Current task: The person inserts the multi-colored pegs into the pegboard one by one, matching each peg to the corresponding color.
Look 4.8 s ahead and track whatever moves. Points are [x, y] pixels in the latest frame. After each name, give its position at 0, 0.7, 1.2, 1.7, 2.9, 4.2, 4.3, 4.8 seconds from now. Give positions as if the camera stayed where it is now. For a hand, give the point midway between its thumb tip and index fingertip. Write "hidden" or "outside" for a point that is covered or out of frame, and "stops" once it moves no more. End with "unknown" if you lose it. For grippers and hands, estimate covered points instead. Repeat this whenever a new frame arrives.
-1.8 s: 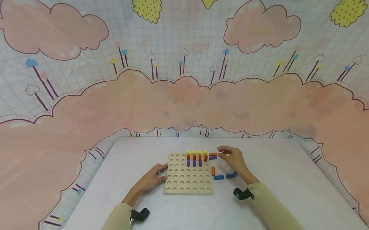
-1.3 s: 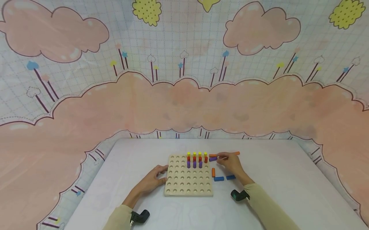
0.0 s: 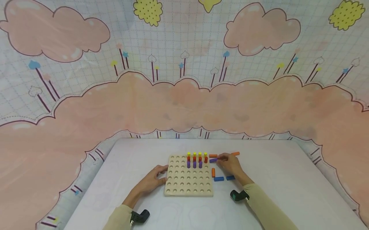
purple peg: [213, 160] [219, 158] [216, 158] [209, 161] [206, 166] stops
right hand: [214, 160] [217, 155] [212, 156] [205, 160] [205, 161] [238, 149] [238, 150] [236, 154]

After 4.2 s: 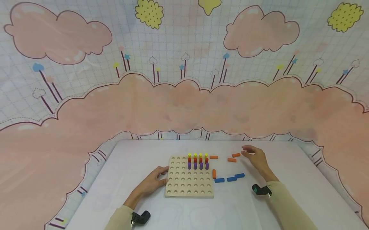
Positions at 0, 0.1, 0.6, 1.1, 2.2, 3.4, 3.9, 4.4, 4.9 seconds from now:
orange peg: [236, 155] [236, 155] [236, 155] [236, 155] [237, 154] [211, 161] [198, 166] [191, 170] [190, 170]
right hand: [238, 149] [238, 150] [236, 154] [235, 155] [235, 151] [206, 160] [194, 166] [187, 169] [186, 169]

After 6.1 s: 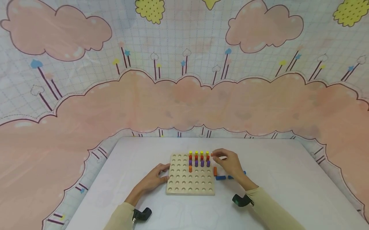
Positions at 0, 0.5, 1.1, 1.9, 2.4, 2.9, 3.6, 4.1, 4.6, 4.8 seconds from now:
orange peg: [233, 157] [233, 157] [233, 157] [233, 156] [234, 157] [238, 155] [237, 152] [230, 153] [222, 152] [218, 153]
right hand: [209, 155] [223, 151] [234, 152] [232, 156] [234, 157] [238, 155] [235, 150] [229, 150] [219, 149] [215, 150]

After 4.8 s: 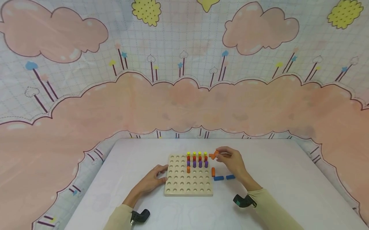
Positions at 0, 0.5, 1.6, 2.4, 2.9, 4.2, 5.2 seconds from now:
orange peg: [215, 155] [205, 162] [195, 169] stops
right hand: [213, 153] [202, 160] [191, 167] [191, 169] [194, 164] [213, 151] [213, 155]

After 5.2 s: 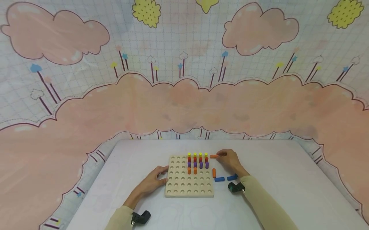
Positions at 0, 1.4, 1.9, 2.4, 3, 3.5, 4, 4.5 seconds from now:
orange peg: [214, 157] [217, 156] [210, 164] [204, 169] [201, 170] stops
right hand: [213, 156] [215, 154] [207, 161] [200, 168] [198, 169] [198, 170] [206, 163] [212, 168]

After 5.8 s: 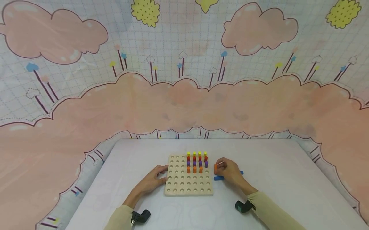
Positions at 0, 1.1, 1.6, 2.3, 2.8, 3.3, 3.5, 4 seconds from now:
orange peg: [216, 169] [208, 169] stops
right hand: [213, 168] [205, 169] [203, 169] [212, 166] [227, 167] [236, 171] [237, 172] [237, 169]

